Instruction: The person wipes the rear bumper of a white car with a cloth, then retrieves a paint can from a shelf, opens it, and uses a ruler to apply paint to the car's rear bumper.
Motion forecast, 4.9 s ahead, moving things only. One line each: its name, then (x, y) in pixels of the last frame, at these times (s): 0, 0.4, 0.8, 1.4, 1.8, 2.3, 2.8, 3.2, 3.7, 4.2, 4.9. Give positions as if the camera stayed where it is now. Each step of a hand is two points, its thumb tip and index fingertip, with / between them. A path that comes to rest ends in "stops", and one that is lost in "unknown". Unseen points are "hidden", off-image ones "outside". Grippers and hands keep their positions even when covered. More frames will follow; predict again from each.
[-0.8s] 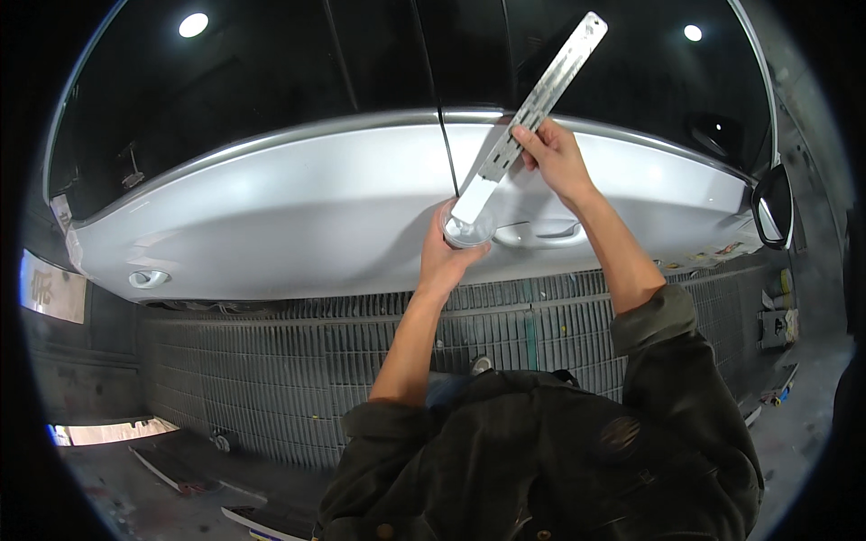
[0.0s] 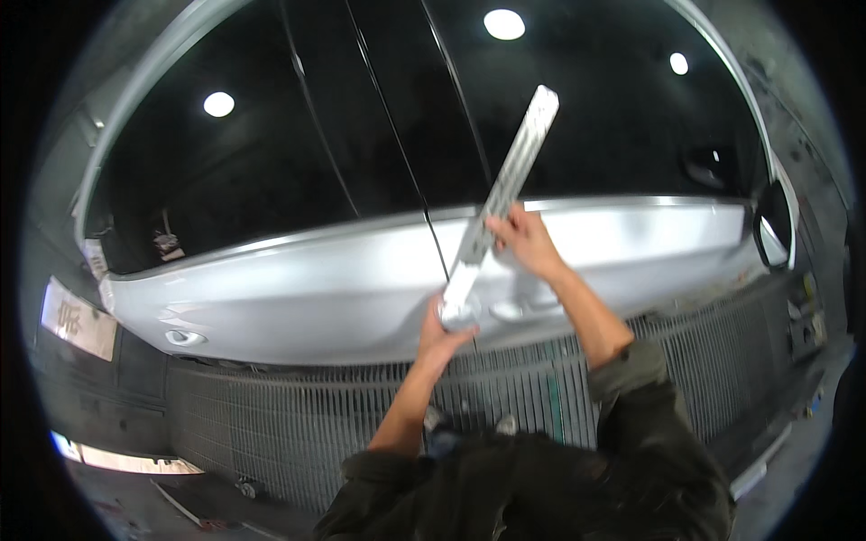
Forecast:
clear plastic paint cup: (459, 312) (448, 319) (328, 386) (208, 440) (162, 399) (146, 354) (147, 339) (147, 334) (146, 332) (145, 340) (140, 368)
slotted metal mixing ruler: (501, 197) (503, 212) (360, 365) (185, 396) (141, 361) (127, 332) (128, 325) (135, 320) (135, 320) (125, 319) (124, 364)
left hand: (480, 333)/(457, 292) (466, 337)/(445, 293) (349, 403)/(316, 365) (218, 444)/(198, 433) (169, 403)/(155, 394) (150, 361)/(142, 348) (148, 347)/(146, 331) (148, 343)/(146, 325) (147, 342)/(146, 324) (146, 350)/(145, 332) (142, 376)/(140, 359)
right hand: (489, 224)/(491, 231) (483, 240)/(485, 244) (315, 392)/(313, 382) (194, 426)/(197, 423) (147, 380)/(153, 383) (132, 343)/(136, 346) (130, 327)/(134, 328) (134, 320)/(139, 322) (134, 321)/(139, 323) (130, 332)/(134, 334) (122, 367)/(122, 362)

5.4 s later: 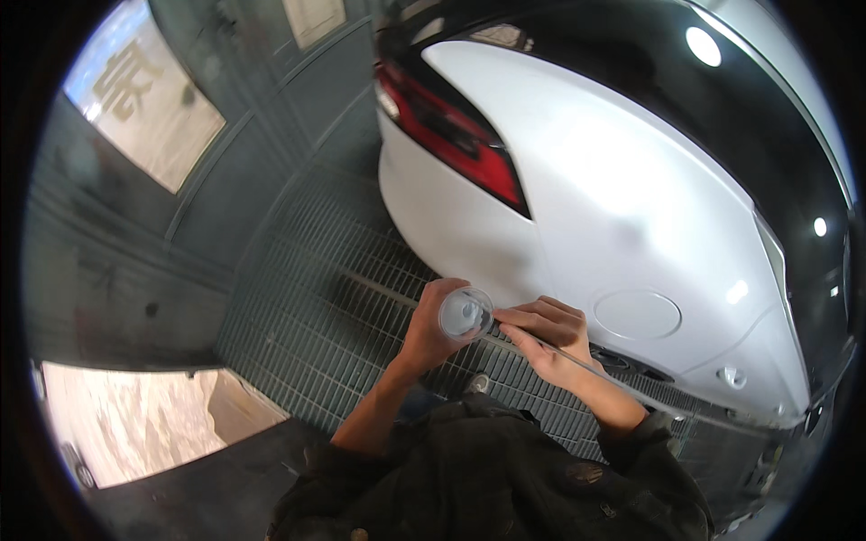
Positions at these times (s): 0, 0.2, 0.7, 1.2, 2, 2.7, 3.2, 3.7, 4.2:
clear plastic paint cup: (464, 314) (410, 295) (291, 221) (261, 110) (376, 5) outside outside outside (570, 4)
slotted metal mixing ruler: (582, 364) (492, 322) (300, 177) (266, 83) outside outside outside outside outside
left hand: (475, 332)/(463, 287) (423, 312)/(402, 273) (295, 236)/(286, 204) (274, 110)/(265, 103) (377, 8)/(380, 0) outside outside outside (569, 3)/(572, 6)
right hand: (500, 333)/(492, 319) (425, 311)/(414, 296) (270, 198)/(268, 191) (259, 85)/(254, 79) outside outside outside outside (570, 1)/(571, 2)

